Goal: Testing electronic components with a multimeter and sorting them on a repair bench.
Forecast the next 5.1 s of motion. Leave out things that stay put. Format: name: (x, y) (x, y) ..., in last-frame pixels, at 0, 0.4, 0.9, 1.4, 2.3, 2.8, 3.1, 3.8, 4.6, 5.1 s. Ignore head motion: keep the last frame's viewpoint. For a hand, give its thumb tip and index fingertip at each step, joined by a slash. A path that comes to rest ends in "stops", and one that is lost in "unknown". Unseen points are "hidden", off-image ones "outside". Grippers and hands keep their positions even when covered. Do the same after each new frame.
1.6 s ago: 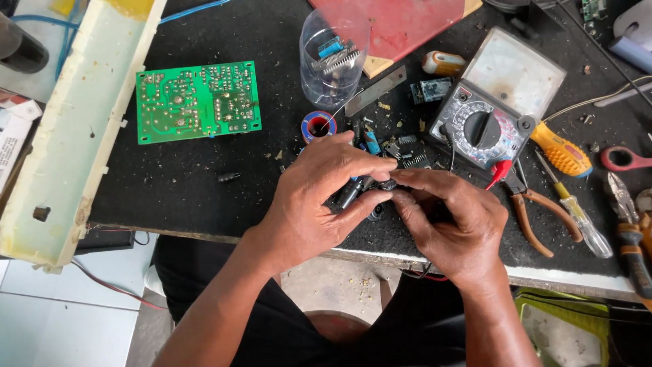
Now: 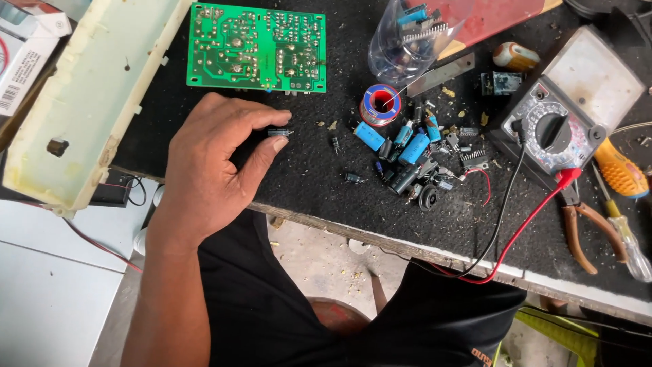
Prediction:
small black capacitor: hidden hidden (400, 147) (459, 183) (469, 196) (463, 194) (459, 192) (472, 182) (474, 178) (461, 219)
large black capacitor: (403, 179) (403, 179) (403, 179) (403, 179) (403, 179) (403, 179) (403, 179) (403, 179) (403, 179) (408, 192)
left hand: (283, 132)/(286, 119) (268, 128)/(279, 111) (280, 139)/(272, 106) (285, 140)/(276, 108) (287, 142)/(279, 113) (283, 140)/(279, 108) (286, 141)/(278, 110) (264, 126)/(278, 105) (303, 157)/(306, 142) (394, 191)/(411, 185)
right hand: outside/(590, 337) (395, 169)/(409, 155) (393, 174)/(404, 145) (461, 203)/(472, 171) (468, 216)/(481, 185) (458, 213)/(473, 186) (454, 211)/(471, 184) (467, 201)/(485, 172) (474, 187)/(491, 173) (453, 231)/(460, 213)

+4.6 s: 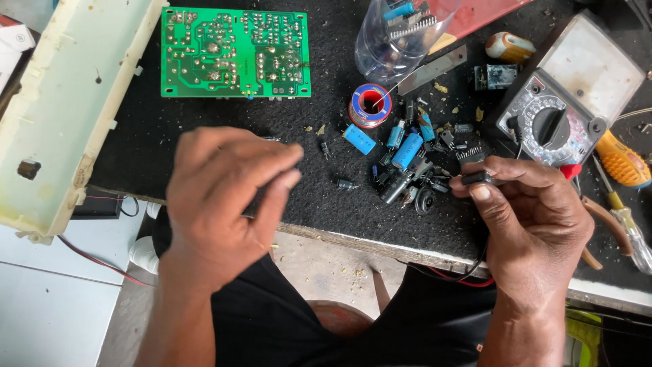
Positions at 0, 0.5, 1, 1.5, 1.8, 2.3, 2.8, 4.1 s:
small dark capacitor with pale stripe: (271, 139) (271, 139) (271, 139) (271, 139) (271, 139) (265, 144) (259, 148) (256, 148)
small black capacitor: (475, 177) (463, 223) hidden hidden hidden hidden hidden hidden
large black capacitor: (395, 188) (404, 198) (414, 210) (400, 223) stops
left hand: (293, 167)/(295, 152) (392, 198)/(409, 191) (404, 219)/(413, 216) (381, 235)/(377, 233) (257, 169)/(271, 157) (256, 151)/(254, 129) (255, 154)/(237, 137) (247, 155)/(228, 141)
right hand: (475, 187)/(492, 172) (456, 236)/(462, 217) (450, 219)/(442, 212) (442, 232)/(439, 221) (444, 230)/(446, 218) (444, 231)/(444, 221) (442, 234)/(443, 217) (443, 231)/(443, 215)

